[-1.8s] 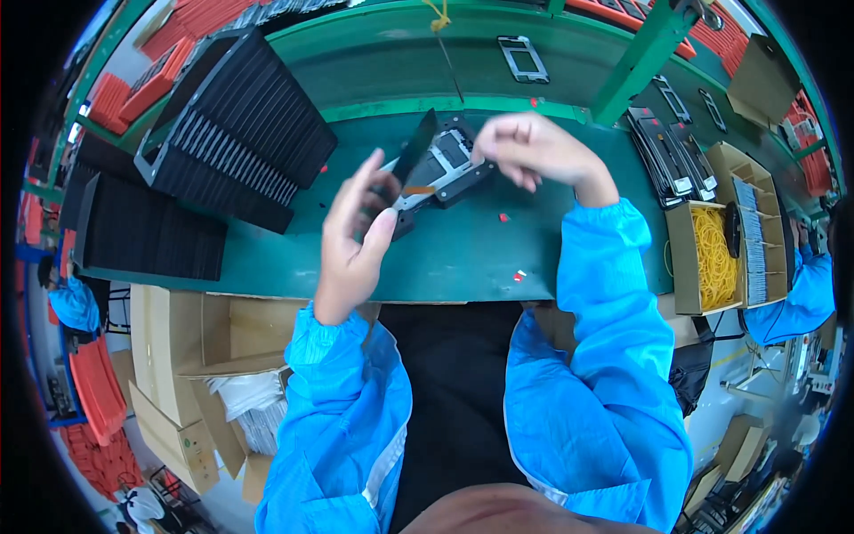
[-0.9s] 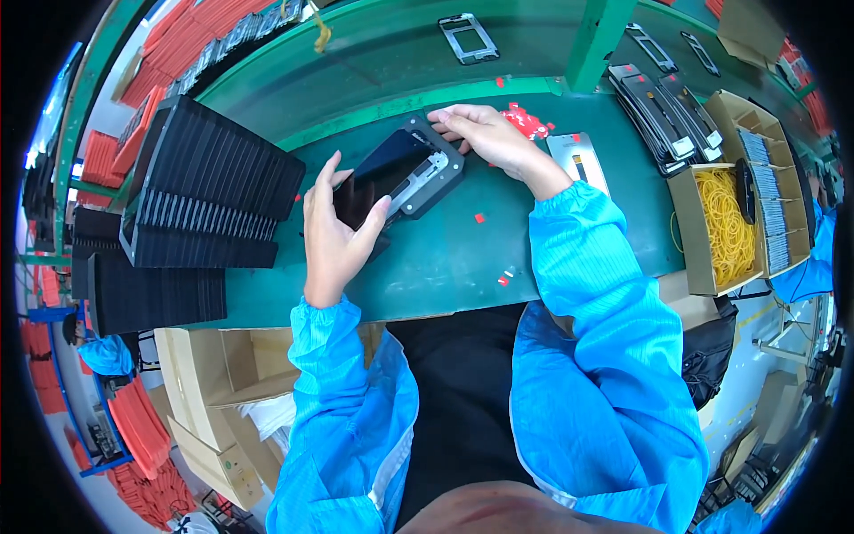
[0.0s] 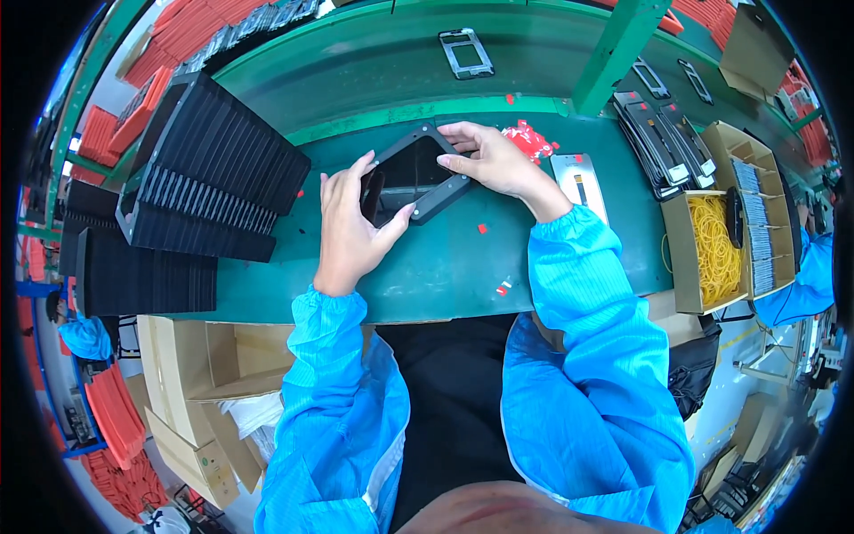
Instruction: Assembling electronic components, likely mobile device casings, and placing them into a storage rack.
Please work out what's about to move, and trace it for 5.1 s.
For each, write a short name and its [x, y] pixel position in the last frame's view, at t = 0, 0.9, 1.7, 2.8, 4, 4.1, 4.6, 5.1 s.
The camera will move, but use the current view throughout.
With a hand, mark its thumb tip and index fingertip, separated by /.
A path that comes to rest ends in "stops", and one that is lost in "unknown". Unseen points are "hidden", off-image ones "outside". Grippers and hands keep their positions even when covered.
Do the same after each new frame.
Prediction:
black phone screen panel: [411, 174] [398, 184] [380, 167] [399, 178] [145, 148] stops
black plastic jig tray: [414, 178] [403, 189] [389, 172] [405, 183] [152, 150] stops
silver phone mid-frame: [466, 53] [466, 53] [466, 53] [466, 53] [466, 53] [466, 53] [466, 53] [354, 61]
thin pick tool on yellow cord: [387, 101] [387, 101] [431, 211] [432, 219] [414, 193] [408, 135] [402, 106] [395, 73]
left hand: [406, 211]/[370, 151] [376, 229]/[354, 188] [374, 219]/[350, 177] [392, 237]/[365, 185] [156, 258]/[117, 248] [294, 253]/[251, 220] [407, 253]/[361, 184] [386, 255]/[341, 179]
right hand: [438, 164]/[437, 133] [431, 65]/[416, 74] [421, 202]/[428, 234] [418, 206]/[436, 243] [424, 179]/[431, 220] [440, 120]/[427, 161] [435, 53]/[447, 59] [401, 52]/[400, 47]

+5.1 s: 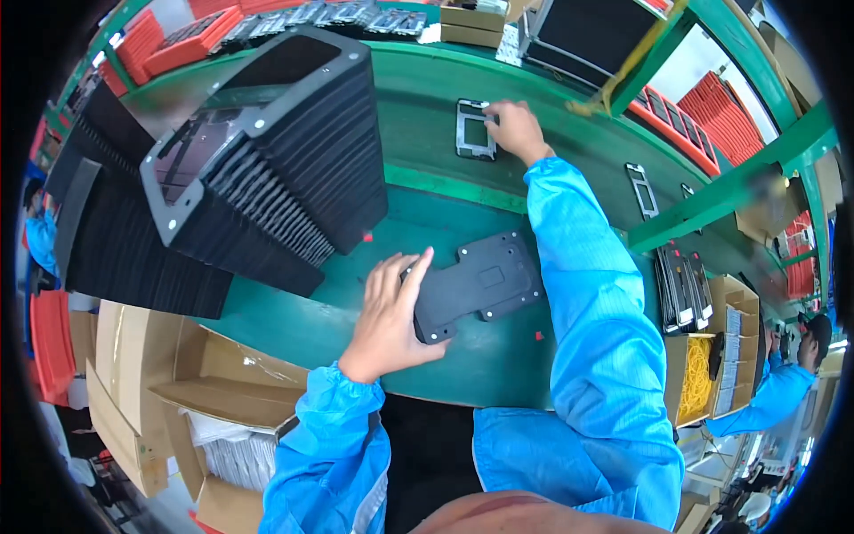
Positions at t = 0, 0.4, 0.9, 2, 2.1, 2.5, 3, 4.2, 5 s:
silver phone mid-frame: [476, 129] [498, 146] [461, 287] [476, 278] stops
phone screen panel with silver back: [613, 336] [613, 336] [613, 336] [580, 349] [548, 356] [507, 403] [500, 387] [451, 322] [410, 274]
left hand: [437, 334]/[426, 250] [438, 339]/[419, 247] [442, 340]/[406, 243] [444, 376]/[416, 317] [454, 401]/[455, 342] [492, 437]/[488, 362] [453, 408]/[500, 368] [388, 315]/[433, 294] [341, 276]/[388, 233]
right hand: [488, 123]/[488, 117] [519, 143]/[529, 142] [492, 277]/[501, 275] [566, 380]/[583, 343] [542, 393]/[557, 351] [516, 420]/[528, 383] [580, 354]/[577, 349] [476, 369]/[432, 339] [503, 299]/[480, 288]

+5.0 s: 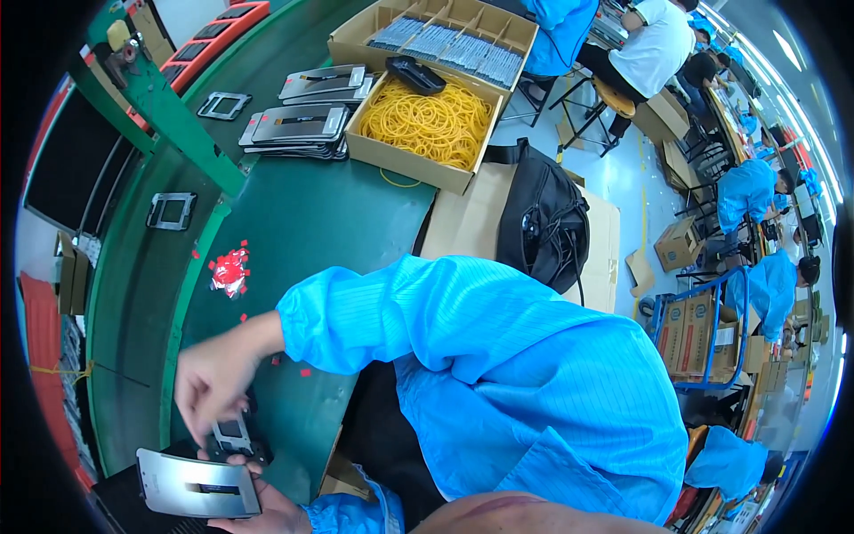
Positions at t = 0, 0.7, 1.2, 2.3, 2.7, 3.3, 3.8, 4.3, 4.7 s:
black plastic jig tray: [240, 434] [240, 434] [240, 434] [240, 434] [240, 434] [240, 434] [231, 424] [211, 412] [240, 420]
phone screen panel with silver back: [198, 486] [194, 460] [219, 463] [227, 397] [232, 401] [236, 411] [228, 411] [207, 403] [237, 413]
thin pick tool on yellow cord: [120, 375] [120, 375] [120, 375] [120, 375] [120, 375] [111, 352] [105, 333] [191, 443] [266, 428]
left hand: [205, 524]/[187, 469] [213, 487]/[189, 479] [220, 469]/[197, 460] [247, 413]/[203, 417] [253, 420]/[208, 424] [259, 451]/[218, 448] [271, 446]/[226, 440] [227, 448]/[215, 432] [284, 439]/[235, 438]
right hand: [205, 434]/[203, 443] [191, 351]/[189, 343] [194, 343]/[196, 346] [227, 355]/[203, 342] [234, 363]/[203, 347] [238, 363]/[207, 362] [99, 296]/[103, 280] [184, 414]/[233, 418] [258, 416]/[301, 407]

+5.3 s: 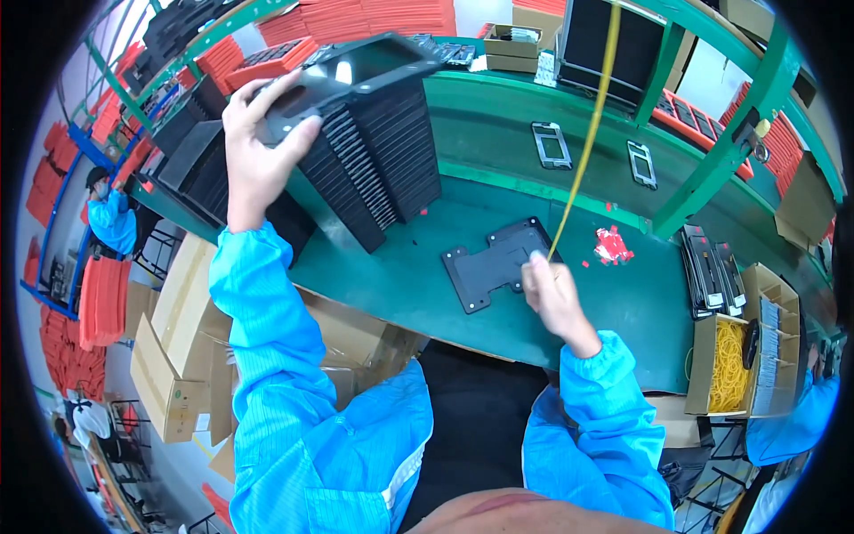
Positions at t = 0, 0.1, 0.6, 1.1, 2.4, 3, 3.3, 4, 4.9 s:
silver phone mid-frame: [551, 144] [551, 144] [551, 144] [539, 146] [536, 235] stops
phone screen panel with silver back: hidden hidden hidden hidden [705, 261] [504, 292] [526, 306] [494, 271] [495, 241]
thin pick tool on yellow cord: [544, 267] [567, 249] [590, 177] stops
left hand: [315, 131]/[299, 78] [303, 133]/[292, 93] [479, 308]/[470, 241] [479, 309]/[459, 235] [468, 280]/[460, 225] [503, 320]/[521, 256] [525, 355]/[522, 276] [456, 260]/[509, 254] [456, 227]/[507, 232]
right hand: [535, 254]/[543, 297] [553, 233]/[559, 277] [563, 192]/[564, 196] [544, 138]/[547, 134] [706, 270]/[714, 265] [561, 315]/[557, 289] [538, 301]/[532, 286] [585, 234]/[587, 227] [521, 283]/[495, 270]

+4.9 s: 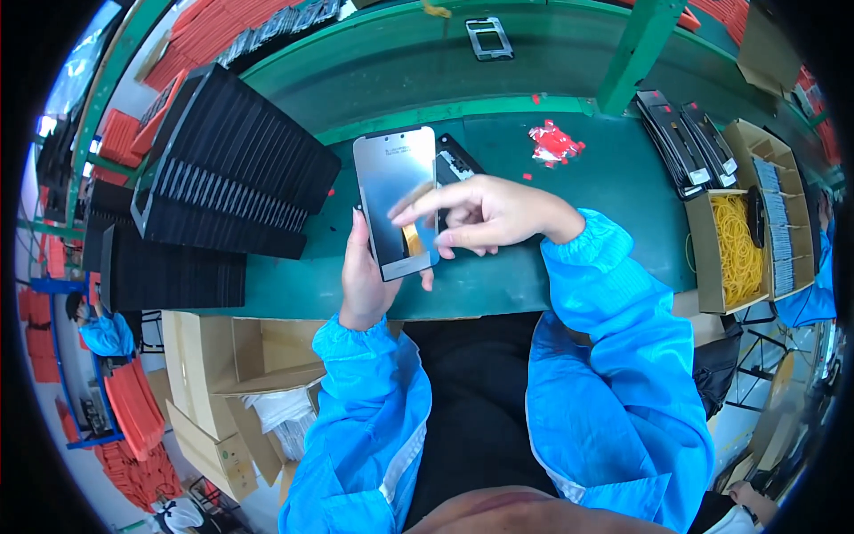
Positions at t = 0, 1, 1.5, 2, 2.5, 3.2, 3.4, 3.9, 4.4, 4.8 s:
black plastic jig tray: [451, 163] [451, 163] [451, 163] [451, 163] [451, 163] [451, 163] [409, 199] [166, 134] [172, 140] [172, 140]
phone screen panel with silver back: [399, 202] [431, 174] [437, 182] [438, 181] [430, 193] [420, 193] [409, 195] [162, 128] [168, 135] [168, 135]
left hand: [346, 209]/[411, 183] [439, 201]/[396, 151] [436, 213]/[395, 160] [438, 214]/[398, 163] [407, 238]/[375, 204] [408, 259]/[378, 209] [382, 270]/[372, 216] [153, 203]/[106, 176] [413, 215]/[392, 232] [379, 125]/[385, 152]
right hand: [442, 241]/[408, 236] [464, 152]/[461, 133] [464, 168]/[461, 141] [467, 170]/[464, 142] [482, 174]/[460, 145] [470, 172]/[449, 143] [472, 156]/[459, 130] [480, 135]/[467, 123] [462, 182]/[473, 173] [466, 128]/[472, 126]

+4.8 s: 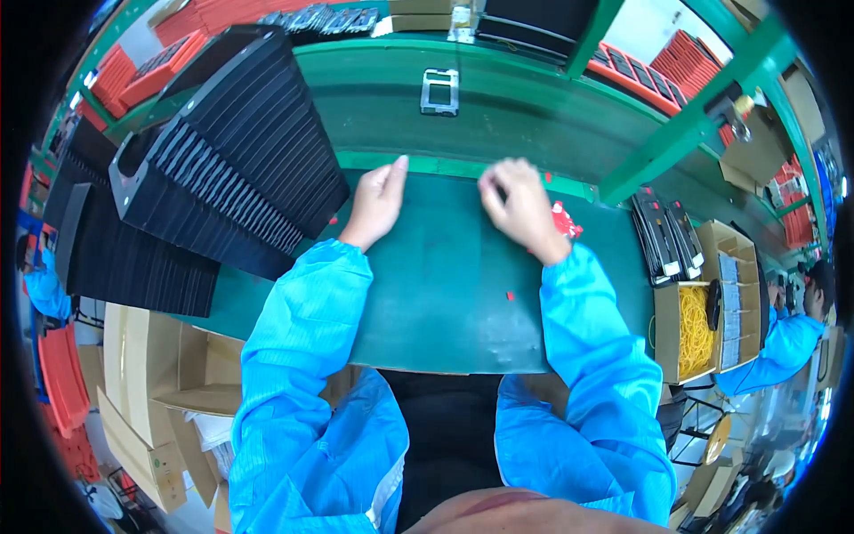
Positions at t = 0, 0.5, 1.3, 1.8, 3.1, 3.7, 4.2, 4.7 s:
silver phone mid-frame: [439, 92] [451, 99] [506, 213] stops
left hand: [396, 162]/[393, 192] [445, 179]/[430, 197] [363, 313]/[346, 320] [80, 142]/[71, 154] [78, 153]/[61, 183] [70, 153]/[57, 180] [78, 149]/[58, 178] unknown
right hand: [482, 190]/[487, 190] [461, 88]/[463, 84] [511, 181]/[511, 162] [528, 317]/[520, 265] [497, 282]/[493, 236] [510, 292]/[507, 237] [518, 304]/[516, 247] [551, 296]/[552, 244]

